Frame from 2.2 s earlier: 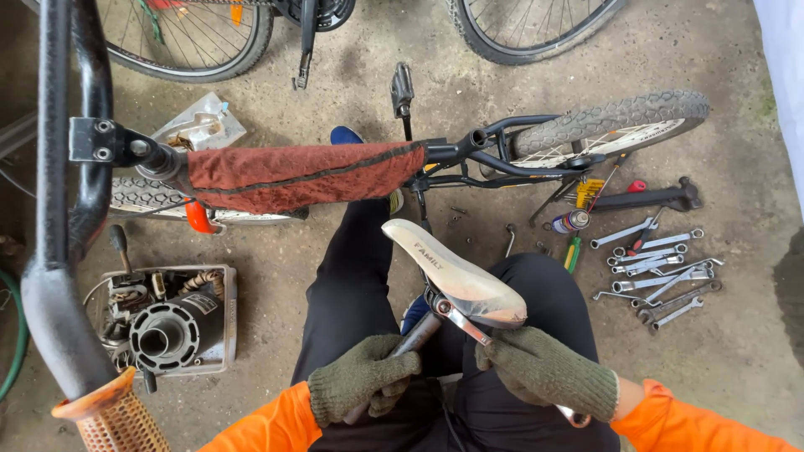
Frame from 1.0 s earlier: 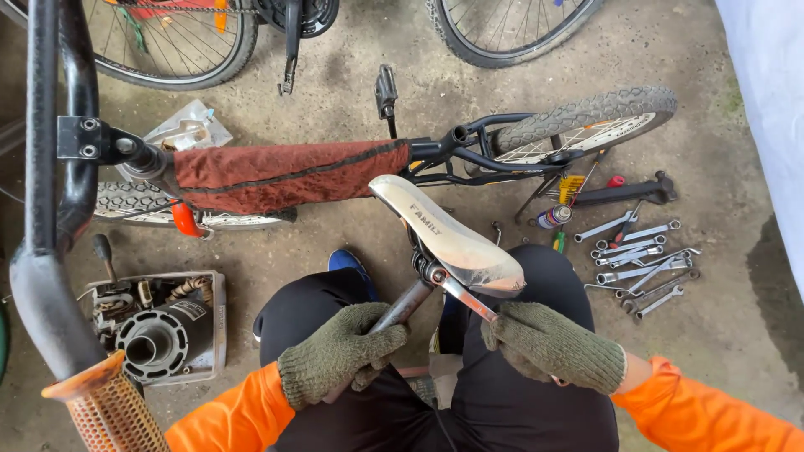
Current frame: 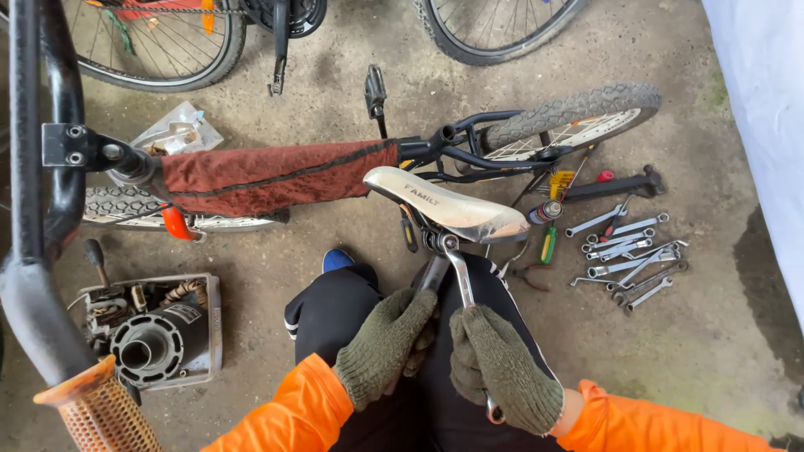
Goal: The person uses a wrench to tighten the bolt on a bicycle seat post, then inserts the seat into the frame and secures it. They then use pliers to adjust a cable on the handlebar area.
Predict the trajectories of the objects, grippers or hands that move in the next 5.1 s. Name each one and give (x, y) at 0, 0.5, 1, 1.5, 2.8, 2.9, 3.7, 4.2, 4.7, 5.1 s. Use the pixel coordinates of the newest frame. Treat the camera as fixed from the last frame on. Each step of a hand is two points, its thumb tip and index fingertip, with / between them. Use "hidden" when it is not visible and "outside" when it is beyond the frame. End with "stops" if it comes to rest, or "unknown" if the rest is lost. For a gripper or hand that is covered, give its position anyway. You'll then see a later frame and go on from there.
white bicycle saddle with seat post: (443, 213) (431, 208) (427, 209) (415, 202) (442, 229) (441, 228) (429, 237) (419, 231) (419, 234) (436, 256)
long silver offset ring wrench: (471, 323) (467, 320) (463, 333) (484, 292) (507, 291) (505, 289) (486, 293) (476, 287) (477, 293) (493, 334)
left hand: (429, 294)/(436, 318) (435, 303)/(442, 316) (429, 310)/(434, 302) (426, 298)/(416, 314) (435, 327)/(415, 339) (433, 325)/(412, 337) (410, 328)/(404, 331) (401, 319)/(393, 330) (400, 323)/(393, 331) (401, 346)/(401, 344)
right hand: (464, 318)/(461, 337) (462, 312)/(445, 331) (459, 334)/(447, 353) (483, 309)/(464, 311) (516, 293)/(493, 305) (517, 298)/(500, 288) (479, 301)/(464, 300) (481, 279)/(456, 275) (464, 288)/(458, 305) (500, 335)/(499, 365)

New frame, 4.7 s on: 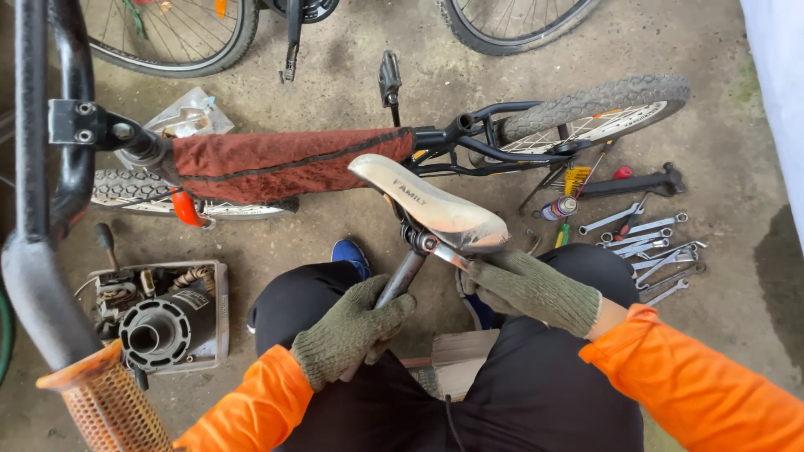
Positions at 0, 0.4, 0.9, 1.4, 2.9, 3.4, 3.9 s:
white bicycle saddle with seat post: (430, 213) (447, 237) (453, 233) (441, 214) (423, 185) (412, 183) (444, 208)
long silver offset ring wrench: (487, 276) (502, 319) (499, 321) (480, 311) (465, 294) (499, 282) (513, 274)
left hand: (408, 304)/(401, 312) (408, 327)/(408, 325) (408, 317)/(402, 323) (419, 294)/(416, 312) (432, 278)/(431, 287) (424, 280)/(423, 286) (430, 304)/(422, 312)
right hand: (475, 270)/(468, 288) (509, 319)/(507, 350) (505, 323)/(497, 344) (483, 315)/(479, 336) (471, 319)/(467, 333) (525, 310)/(504, 302) (566, 307)/(540, 288)

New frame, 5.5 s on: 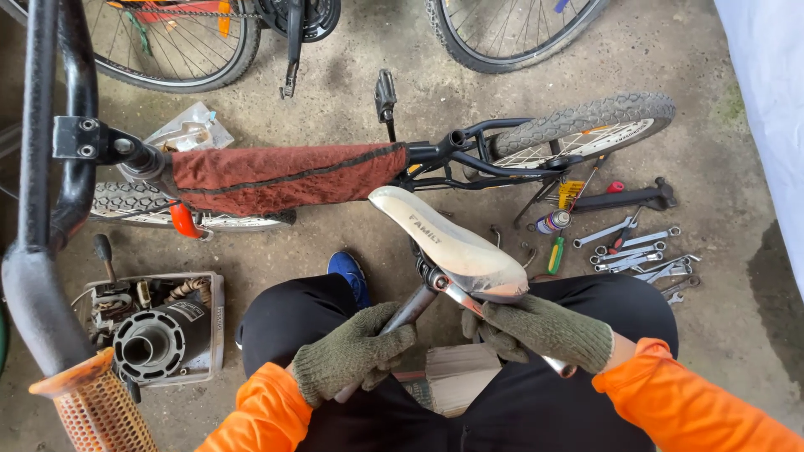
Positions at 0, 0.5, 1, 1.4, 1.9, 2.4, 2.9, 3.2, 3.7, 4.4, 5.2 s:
white bicycle saddle with seat post: (447, 252) (445, 255) (442, 254) (422, 231) (420, 212) (411, 196) (417, 194) (405, 191) (429, 194) (439, 200) (454, 210)
long silver offset ring wrench: (499, 321) (490, 334) (488, 336) (473, 320) (463, 307) (456, 292) (471, 287) (502, 272) (502, 274) (499, 281) (516, 265)
left hand: (408, 335)/(419, 327) (406, 341)/(410, 337) (404, 331)/(407, 335) (402, 299)/(404, 325) (418, 275)/(431, 301) (422, 258)/(437, 283) (419, 272)/(426, 288) (414, 272)/(411, 283) (440, 269)/(422, 275) (433, 290)/(428, 279) (442, 297)/(436, 293)
right hand: (484, 314)/(474, 334) (473, 319)/(466, 335) (467, 318)/(460, 334) (452, 292)/(449, 312) (450, 267)/(446, 287) (453, 254)/(437, 268) (460, 258)/(451, 282) (490, 259)/(479, 277) (488, 272)/(487, 264) (484, 271)/(479, 273) (493, 264)/(492, 252)

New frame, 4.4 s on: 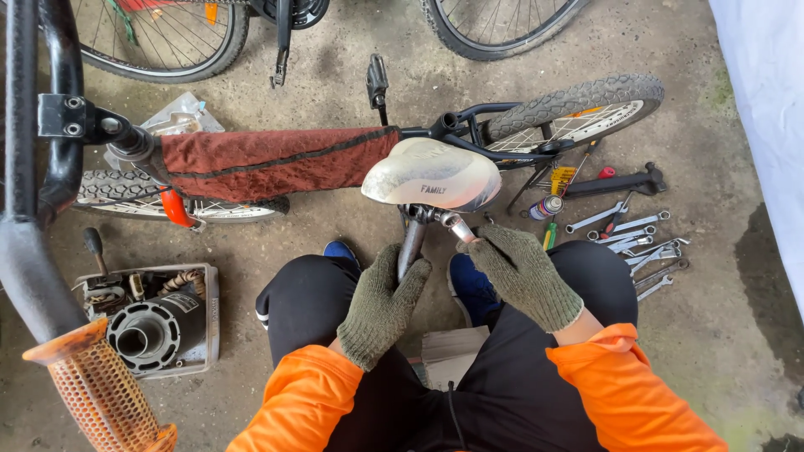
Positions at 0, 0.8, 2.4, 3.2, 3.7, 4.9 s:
white bicycle saddle with seat post: (430, 181) (444, 190) (438, 243) (432, 260) (400, 258) (423, 215)
long silver offset ring wrench: (489, 260) (506, 245) (476, 330) (470, 356) (451, 351) (463, 325)
left hand: (423, 269)/(419, 260) (433, 277)/(428, 274) (393, 320)/(392, 326) (391, 328)/(387, 344) (381, 324)/(379, 350) (410, 284)/(417, 311)
right hand: (474, 250)/(469, 253) (483, 244)/(483, 233) (468, 340)/(461, 330) (455, 337)/(453, 358) (430, 331)/(429, 353) (467, 340)/(450, 357)

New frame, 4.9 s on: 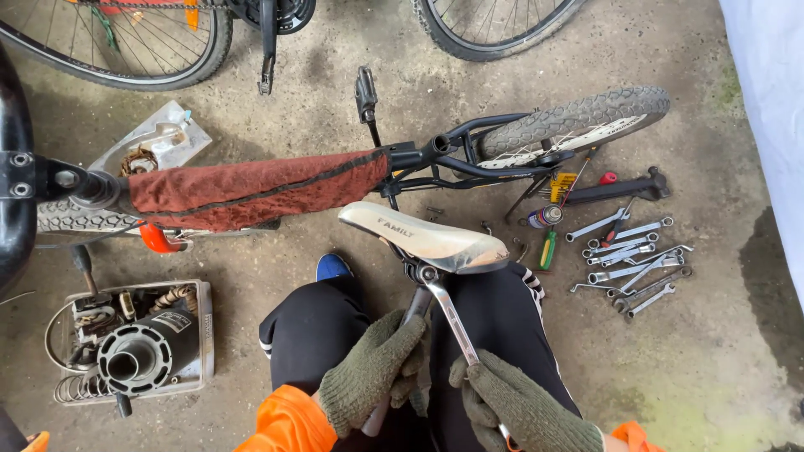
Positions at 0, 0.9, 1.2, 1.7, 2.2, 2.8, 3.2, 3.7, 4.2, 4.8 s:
white bicycle saddle with seat post: (426, 244) (445, 243) (439, 236) (369, 173) (425, 77) (407, 105) (435, 95) (426, 100) (423, 98) (411, 95)
long silver offset ring wrench: (470, 353) (468, 355) (463, 347) (480, 279) (509, 109) (497, 146) (491, 140) (498, 118) (497, 116) (491, 133)
left hand: (415, 319)/(422, 345) (422, 310)/(437, 340) (422, 306)/(436, 329) (400, 263)/(401, 273) (452, 192)/(445, 184) (434, 191)/(413, 163) (435, 177)/(385, 127) (439, 173)/(386, 124) (435, 162)/(388, 113) (431, 163)/(376, 119)
right hand: (475, 369)/(457, 386) (468, 373)/(458, 393) (459, 367)/(446, 378) (462, 299)/(458, 292) (494, 114)/(490, 140) (481, 147)/(452, 142) (446, 154)/(451, 154) (449, 148)/(447, 148) (450, 148)/(452, 142) (462, 147)/(449, 132)

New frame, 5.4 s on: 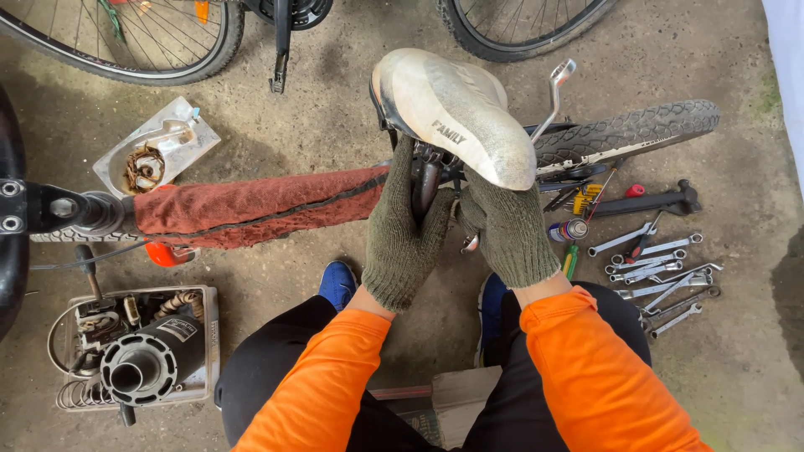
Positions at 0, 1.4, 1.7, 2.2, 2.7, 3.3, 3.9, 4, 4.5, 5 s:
white bicycle saddle with seat post: (452, 119) (404, 103) (401, 126) (488, 119) (594, 88) (602, 91) (595, 76) (592, 77) (570, 98) (580, 107)
long silver offset ring wrench: (534, 138) (550, 150) (545, 143) (611, 116) (718, 100) (723, 105) (711, 78) (705, 80) (700, 107) (704, 118)
left hand: (458, 185)/(407, 127) (429, 193)/(404, 137) (437, 184)/(410, 151) (473, 174)/(447, 132) (443, 173)/(446, 135) (441, 170)/(446, 136) (458, 163)/(458, 132) (458, 161)/(460, 133) (470, 164)/(477, 133) (473, 165)/(475, 143)
right hand: (477, 173)/(478, 153) (518, 148)/(504, 148) (548, 132)/(490, 131) (612, 121)/(578, 98) (611, 139)/(712, 92) (694, 119)/(710, 104) (635, 102)/(709, 68) (687, 96)/(707, 77) (618, 122)/(687, 99) (600, 162)/(702, 112)

